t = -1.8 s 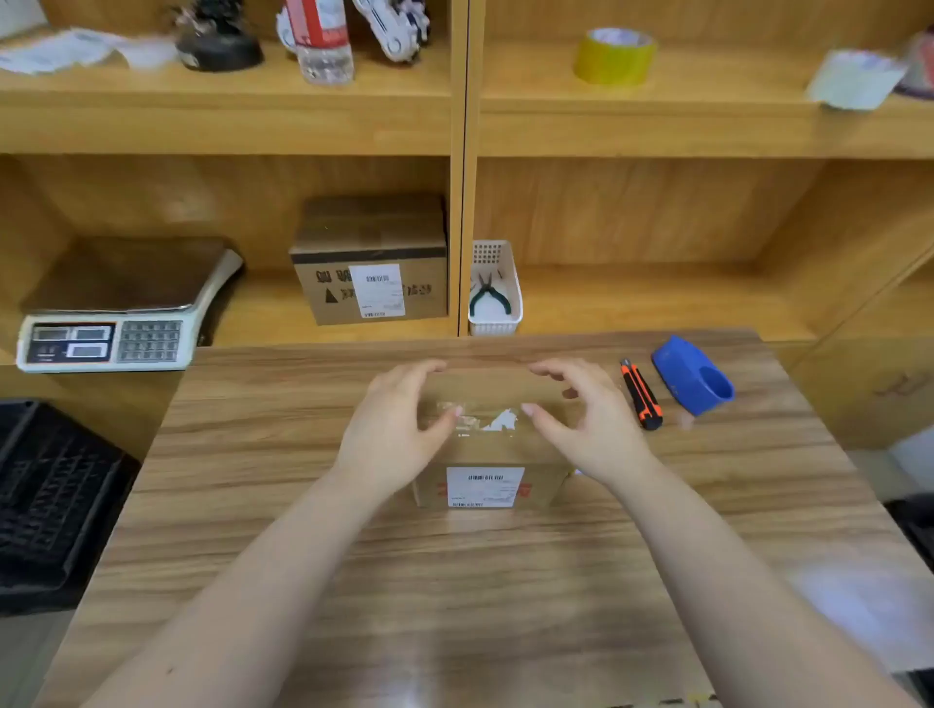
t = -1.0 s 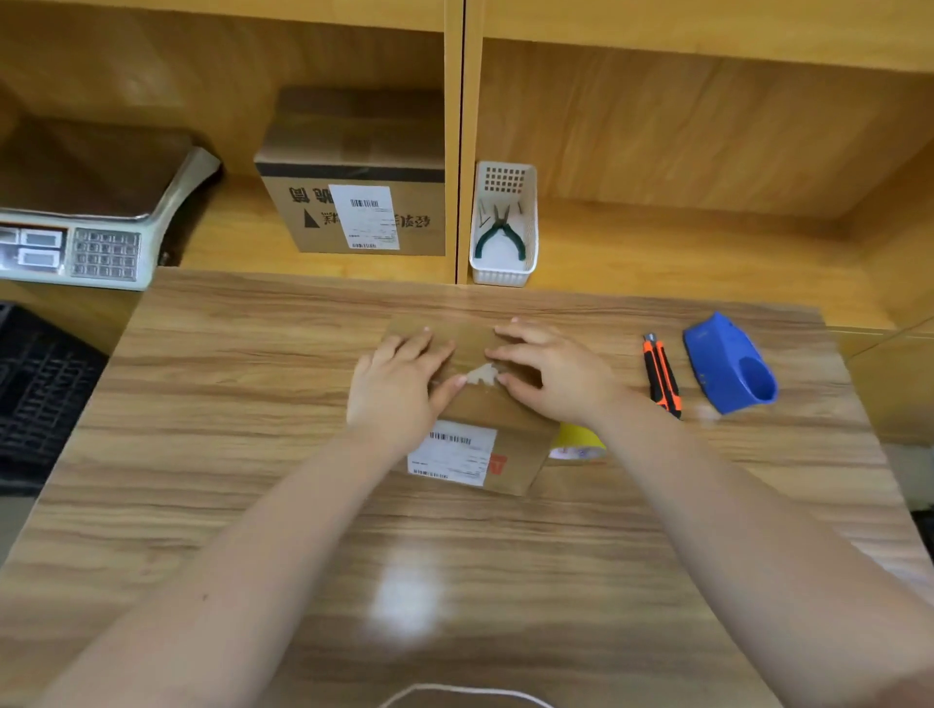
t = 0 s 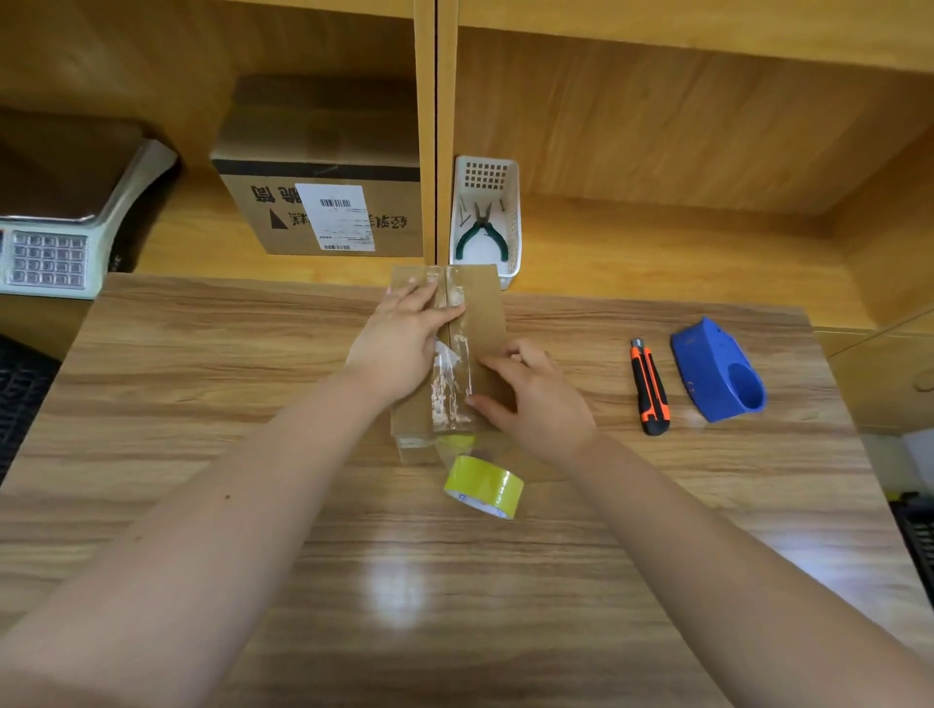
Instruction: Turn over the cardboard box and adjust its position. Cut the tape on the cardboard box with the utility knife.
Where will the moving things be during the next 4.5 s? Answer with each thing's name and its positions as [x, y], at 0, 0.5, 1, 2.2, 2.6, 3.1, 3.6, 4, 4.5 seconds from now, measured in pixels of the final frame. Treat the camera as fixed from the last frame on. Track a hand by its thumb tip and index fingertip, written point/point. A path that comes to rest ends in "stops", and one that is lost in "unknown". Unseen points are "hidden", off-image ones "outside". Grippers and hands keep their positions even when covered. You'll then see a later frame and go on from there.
small taped cardboard box: [451, 361] [462, 354] [461, 358] [445, 411] stops
yellow tape roll: [485, 486] [485, 486] [485, 486] [494, 487] [448, 547] [434, 562] [427, 564] [431, 561] [379, 550]
orange and black utility knife: [649, 387] [646, 377] [625, 376] [549, 457] [544, 475] [516, 495] [501, 507] [515, 508] [510, 547]
left hand: [426, 327]/[458, 302] [464, 341]/[467, 320] [456, 346]/[460, 322] [498, 470]/[467, 476] [461, 527]/[436, 500] [443, 550]/[425, 514] [438, 553]/[424, 513] [440, 558]/[423, 520] [401, 579]/[418, 531]
right hand: [471, 396]/[484, 361] [645, 402]/[674, 396] [616, 389]/[613, 388] [555, 467]/[576, 487] [549, 495]/[607, 489] [522, 520]/[578, 510] [512, 513]/[566, 515] [518, 517]/[573, 517] [533, 547]/[551, 556]

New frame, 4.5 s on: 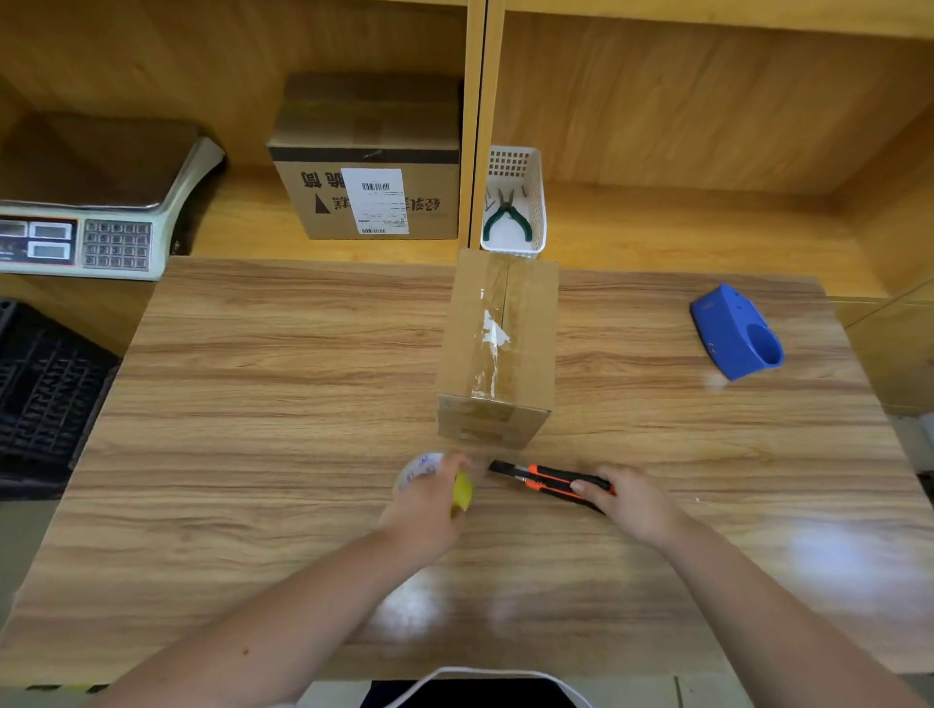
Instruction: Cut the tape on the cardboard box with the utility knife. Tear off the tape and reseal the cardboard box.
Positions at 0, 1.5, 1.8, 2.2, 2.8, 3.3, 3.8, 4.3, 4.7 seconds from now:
yellow tape roll: [435, 483] [430, 506] [430, 506] [430, 506] [430, 506] [427, 504] [430, 504] [444, 503] [470, 494]
orange and black utility knife: [552, 482] [546, 587] stops
left hand: [456, 507]/[468, 467] [486, 408]/[497, 344] [490, 413]/[494, 349] [474, 418]/[491, 350] [443, 489]/[445, 460] [457, 533]/[451, 526] [456, 528]/[454, 514] [450, 523]/[447, 507] [462, 515]/[461, 497]
right hand: [573, 482]/[588, 494] [502, 419]/[510, 361] [489, 423]/[505, 367] [503, 420]/[504, 360] [491, 511]/[487, 469] [457, 530]/[453, 486] [471, 517]/[465, 500] [470, 502]/[470, 474] [480, 496]/[486, 473]

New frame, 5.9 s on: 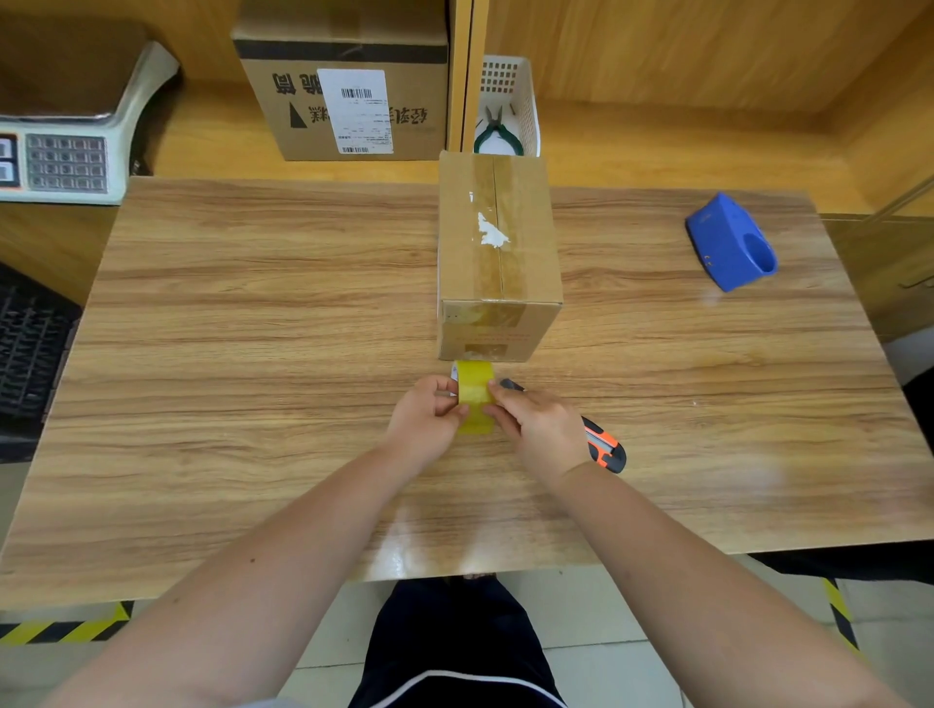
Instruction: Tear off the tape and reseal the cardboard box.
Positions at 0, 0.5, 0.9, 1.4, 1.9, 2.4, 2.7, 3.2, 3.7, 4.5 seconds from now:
left hand: [465, 404]/[462, 394] [466, 410]/[469, 400] [462, 392]/[470, 396] [466, 392]/[470, 394] [470, 391]/[469, 392] [468, 390]/[466, 389] [467, 390]/[464, 388] [472, 390]/[465, 390] [476, 394]/[465, 392] [498, 406]/[472, 394]
right hand: [489, 402]/[491, 388] [484, 393]/[485, 382] [483, 394]/[486, 391] [486, 394]/[489, 394] [490, 392]/[491, 394] [489, 390]/[491, 391] [488, 392]/[491, 395] [489, 395]/[492, 384] [496, 389]/[495, 390] [517, 384]/[511, 387]

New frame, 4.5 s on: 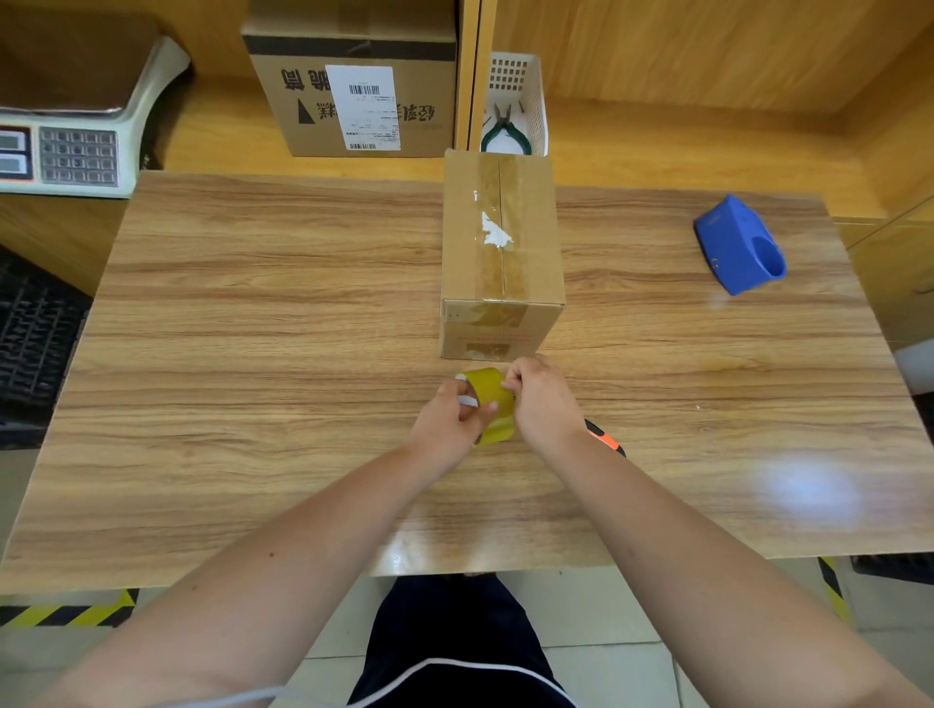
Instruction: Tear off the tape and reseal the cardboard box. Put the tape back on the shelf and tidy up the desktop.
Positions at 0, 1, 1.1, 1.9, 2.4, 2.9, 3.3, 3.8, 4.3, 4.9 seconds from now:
yellow tape roll: [487, 406] [488, 403] [488, 403] [491, 403] [495, 415] [506, 392] [531, 342] [610, 130] outside hidden
left hand: [497, 406]/[472, 394] [498, 412]/[471, 382] [497, 413]/[469, 383] [498, 413]/[472, 383] [505, 404]/[480, 390] [504, 369]/[492, 349] [526, 301]/[504, 288] [619, 5]/[573, 5] outside unknown
right hand: [518, 384]/[511, 388] [507, 380]/[508, 367] [498, 398]/[502, 380] [520, 390]/[509, 394] [518, 388]/[511, 394] [523, 328]/[521, 333] [547, 244]/[544, 251] outside unknown

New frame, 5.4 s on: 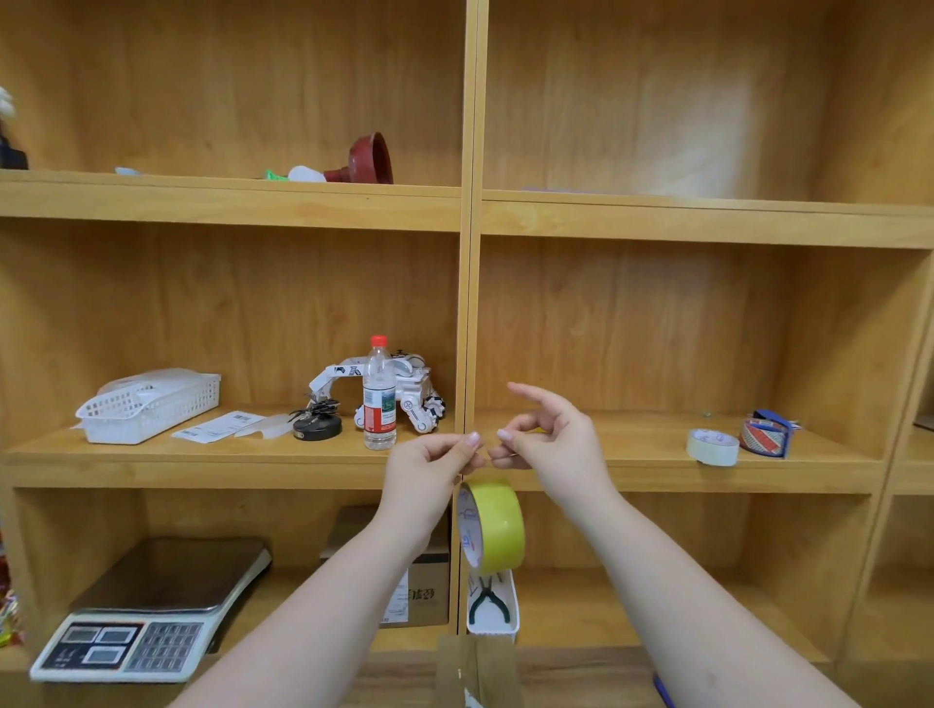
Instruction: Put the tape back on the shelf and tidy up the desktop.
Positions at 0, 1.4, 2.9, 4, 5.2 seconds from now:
yellow tape roll: [490, 527] [479, 529] [490, 557] [480, 518] [541, 574]
left hand: [475, 435]/[487, 445] [474, 437]/[485, 459] [491, 462]/[496, 468] [478, 514]/[472, 498] [542, 597]/[550, 586]
right hand: [505, 434]/[509, 396] [495, 453]/[499, 458] [501, 466]/[503, 474] [491, 458]/[494, 466] [550, 607]/[558, 543]

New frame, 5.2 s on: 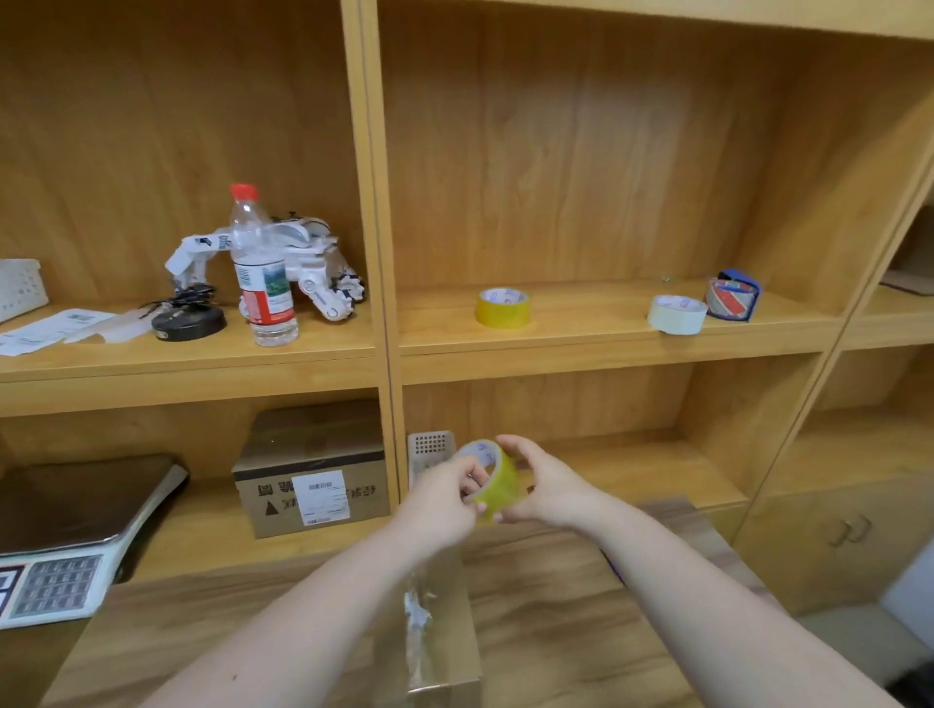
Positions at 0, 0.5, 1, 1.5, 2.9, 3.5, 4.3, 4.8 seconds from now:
yellow tape roll: [486, 477] [640, 473] [699, 520] [697, 546] [694, 554] stops
orange and black utility knife: hidden hidden hidden hidden outside outside outside [601, 705]
left hand: [488, 504]/[497, 493] [653, 505]/[621, 441] [713, 544]/[679, 490] [698, 561]/[679, 513] [584, 675]/[579, 630] outside outside [584, 682]/[602, 694]
right hand: [497, 515]/[506, 439] [650, 508]/[654, 456] [708, 544]/[711, 503] [701, 558]/[715, 527] [614, 677]/[617, 632] outside outside [588, 681]/[577, 699]

